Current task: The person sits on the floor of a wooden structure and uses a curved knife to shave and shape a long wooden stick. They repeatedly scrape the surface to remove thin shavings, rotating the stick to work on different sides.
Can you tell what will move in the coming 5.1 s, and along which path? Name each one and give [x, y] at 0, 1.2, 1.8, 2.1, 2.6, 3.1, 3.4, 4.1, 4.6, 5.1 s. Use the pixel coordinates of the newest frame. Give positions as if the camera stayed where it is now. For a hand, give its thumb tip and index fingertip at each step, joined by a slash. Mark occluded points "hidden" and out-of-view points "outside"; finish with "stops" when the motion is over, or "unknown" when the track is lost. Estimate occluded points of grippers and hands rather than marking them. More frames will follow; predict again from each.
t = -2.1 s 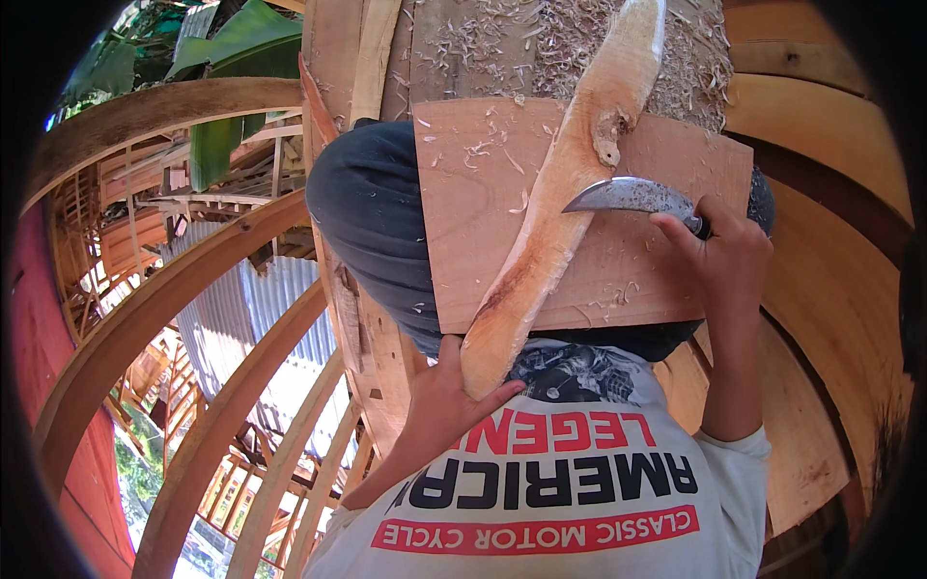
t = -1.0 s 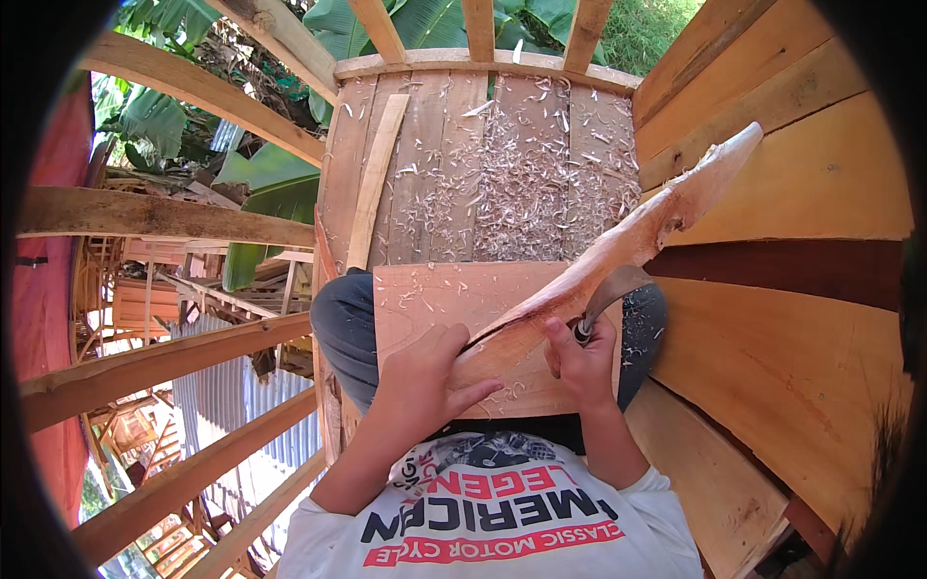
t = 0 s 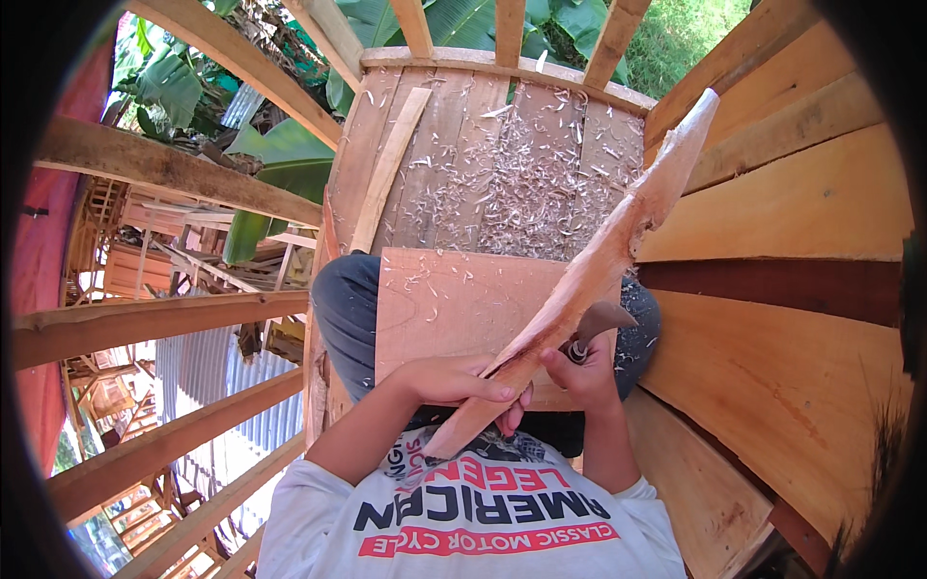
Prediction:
long wooden stick: [594, 271] [557, 259] [587, 293] [586, 256] [571, 270] [581, 304] [560, 280] [558, 270] [493, 260] [491, 315]
curved knife: [594, 320] [528, 343] [648, 272] [530, 355] [551, 339] [648, 280] [532, 352] [585, 300] [566, 331] [512, 375]
left hand: [515, 400]/[526, 402] [502, 413]/[504, 385] [498, 448]/[495, 428] [500, 404]/[494, 378] [487, 400]/[478, 372] [492, 434]/[488, 415] [499, 413]/[502, 394] [496, 423]/[490, 404] [466, 374]/[437, 345] [452, 418]/[416, 369]
right hand: [544, 348]/[546, 328] [515, 357]/[567, 353] [636, 286]/[644, 312] [520, 371]/[562, 372] [539, 355]/[593, 356] [637, 289]/[658, 323] [522, 363]/[559, 368] [575, 313]/[605, 333] [558, 343]/[587, 362] [519, 388]/[552, 396]

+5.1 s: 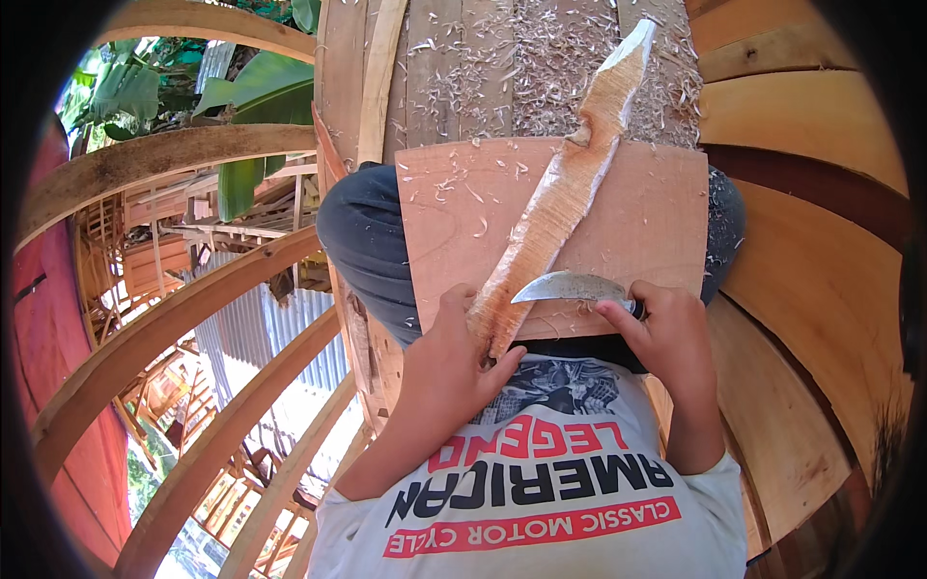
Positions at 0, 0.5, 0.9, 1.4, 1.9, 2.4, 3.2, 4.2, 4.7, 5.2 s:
long wooden stick: [553, 214] [543, 219] [550, 223] [561, 238] [555, 241] [551, 223] [542, 227] [539, 221] [544, 224] [530, 204]
curved knife: [587, 287] [561, 296] [551, 306] [569, 299] [572, 292] [588, 257] [549, 302] [554, 259] [554, 264] [571, 241]
left hand: [521, 351]/[468, 295] [456, 391]/[420, 350] [479, 395]/[443, 372] [479, 389]/[447, 373] [479, 383]/[449, 370] [484, 385]/[449, 369] [476, 387]/[453, 356] [481, 391]/[463, 353] stops
right hand: [599, 305]/[634, 309] [579, 313]/[616, 314] [563, 326]/[609, 317] [573, 316]/[631, 311] [576, 308]/[633, 300] [593, 275]/[651, 272] [577, 332]/[597, 324] [581, 311]/[596, 306] [601, 334]/[593, 318] [594, 295]/[609, 271]

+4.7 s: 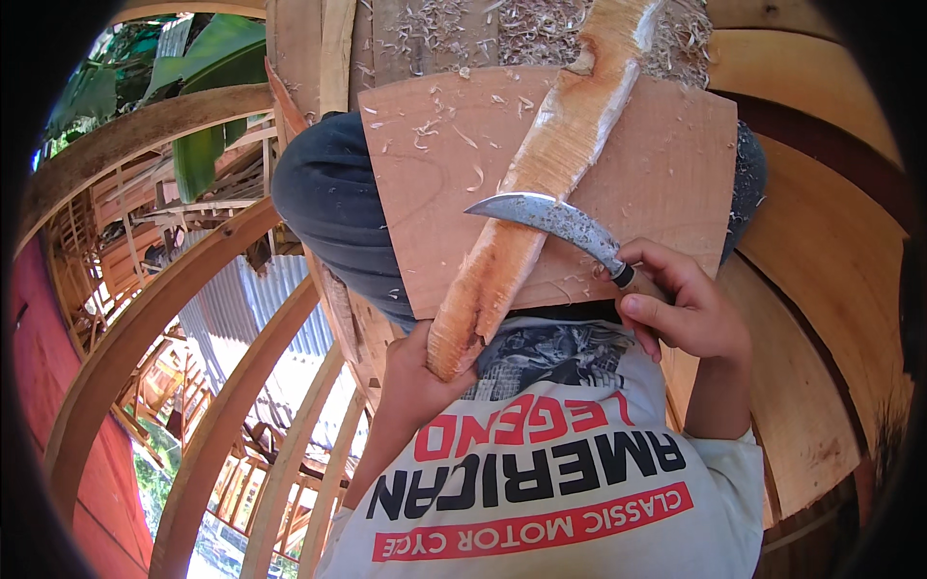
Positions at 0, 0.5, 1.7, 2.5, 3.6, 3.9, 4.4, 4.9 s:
long wooden stick: [545, 171] [527, 148] [529, 165] [527, 174] stops
curved knife: [565, 221] [583, 193] [564, 214] [547, 231] [537, 254] [537, 254] [549, 230] [554, 204]
left hand: [473, 361]/[457, 327] [474, 365]/[456, 329] [473, 361]/[457, 328] [472, 359]/[457, 329] [466, 388]/[463, 343] [462, 390]/[470, 352] [462, 386]/[474, 345] [471, 380]/[459, 359]
right hand: [623, 306]/[611, 284] [610, 257]/[629, 230] [604, 301]/[603, 284] [580, 308]/[577, 290] [579, 288]/[610, 282] [563, 281]/[614, 276] [567, 253]/[627, 241] [574, 227]/[637, 218]

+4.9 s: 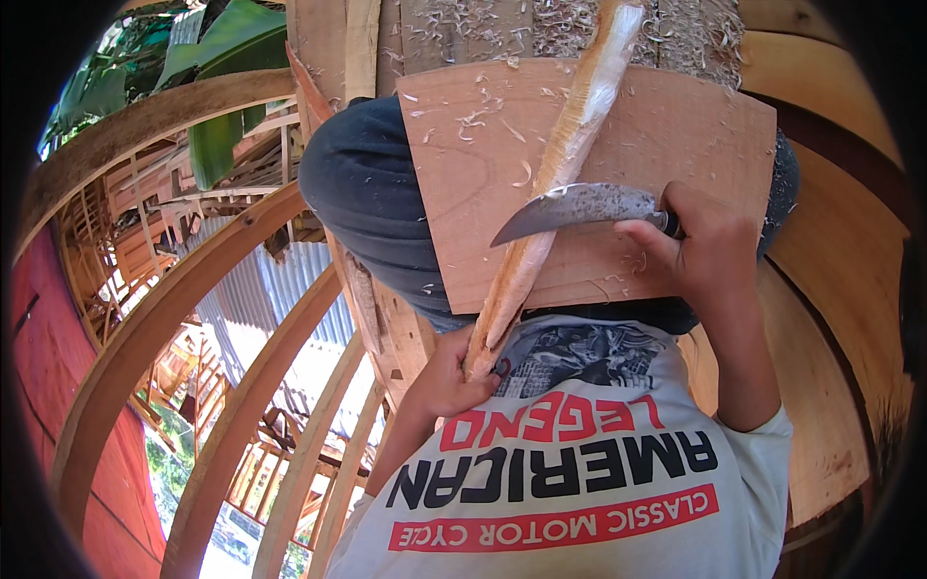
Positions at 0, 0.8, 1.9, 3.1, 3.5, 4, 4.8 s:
long wooden stick: [561, 164] [585, 175] [580, 180] [575, 199] [573, 162] [551, 176] [549, 198]
curved knife: [597, 203] [756, 68] [575, 269] [601, 177] [581, 204] [576, 242] [594, 171]
left hand: [504, 378]/[492, 356] [501, 386]/[494, 359] [518, 384]/[508, 351] [507, 375]/[521, 332] [498, 379]/[502, 354] [477, 379]/[496, 354] [512, 377]/[512, 364]
right hand: [618, 227]/[678, 220] [758, 112]/[769, 145] [614, 242]/[674, 236] [618, 210]/[671, 227] [605, 236]/[654, 237] [600, 268]/[649, 256] [612, 205]/[672, 199]

